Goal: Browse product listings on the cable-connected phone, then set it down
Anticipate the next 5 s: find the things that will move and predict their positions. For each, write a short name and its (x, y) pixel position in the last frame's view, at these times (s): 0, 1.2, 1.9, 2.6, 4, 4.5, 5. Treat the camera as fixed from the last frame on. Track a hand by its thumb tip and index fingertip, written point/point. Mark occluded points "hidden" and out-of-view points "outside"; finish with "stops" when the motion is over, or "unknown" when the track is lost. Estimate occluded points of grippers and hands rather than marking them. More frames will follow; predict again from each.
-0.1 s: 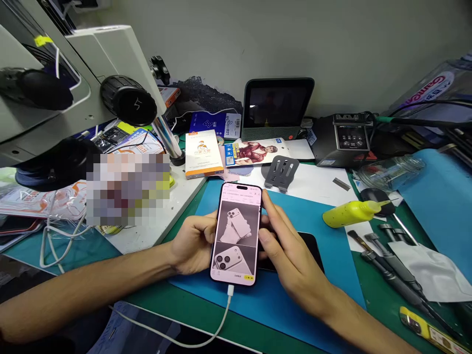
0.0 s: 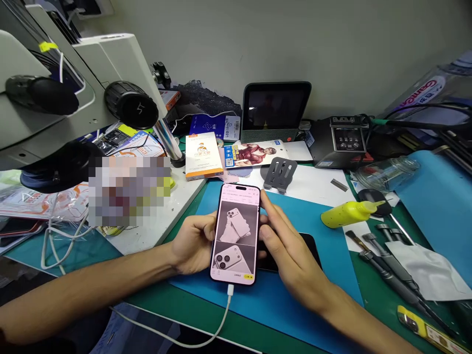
black smartphone with white charging cable: (235, 234) (228, 234) (225, 224) (291, 174) (253, 192) (254, 205) (251, 209)
left hand: (215, 238)/(253, 215) (239, 216)/(252, 215) (255, 181)/(256, 179) (282, 176)/(283, 165) (251, 193)/(247, 170) (253, 217)/(251, 187) (234, 200)/(252, 196)
right hand: (262, 228)/(267, 187) (265, 221)/(260, 189) (267, 222)/(257, 190) (251, 242)/(240, 225) (277, 211)/(255, 198) (267, 222)/(251, 206) (258, 231)/(247, 206)

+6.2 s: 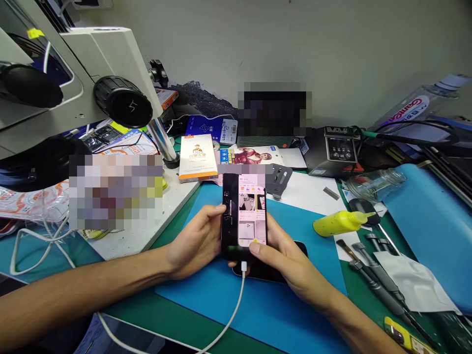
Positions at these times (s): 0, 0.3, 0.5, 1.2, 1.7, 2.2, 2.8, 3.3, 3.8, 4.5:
black smartphone with white charging cable: (244, 216) (244, 217) (245, 217) (216, 196) (219, 186) (234, 179) (231, 182) stops
left hand: (229, 204)/(256, 218) (230, 206)/(254, 219) (231, 208)/(254, 220) (213, 176)/(231, 175) (250, 193)/(224, 166) (241, 181)/(243, 153) (184, 214)/(199, 190) (94, 214)/(85, 189) (114, 212)/(83, 187) (158, 257)/(171, 246)
right hand: (249, 238)/(241, 210) (248, 238)/(239, 214) (248, 237)/(239, 215) (322, 231)/(275, 220) (273, 281)/(240, 257) (256, 282)/(240, 261) (253, 268)/(231, 253) (239, 261)/(221, 239) (232, 266)/(217, 243) (237, 262)/(232, 246)

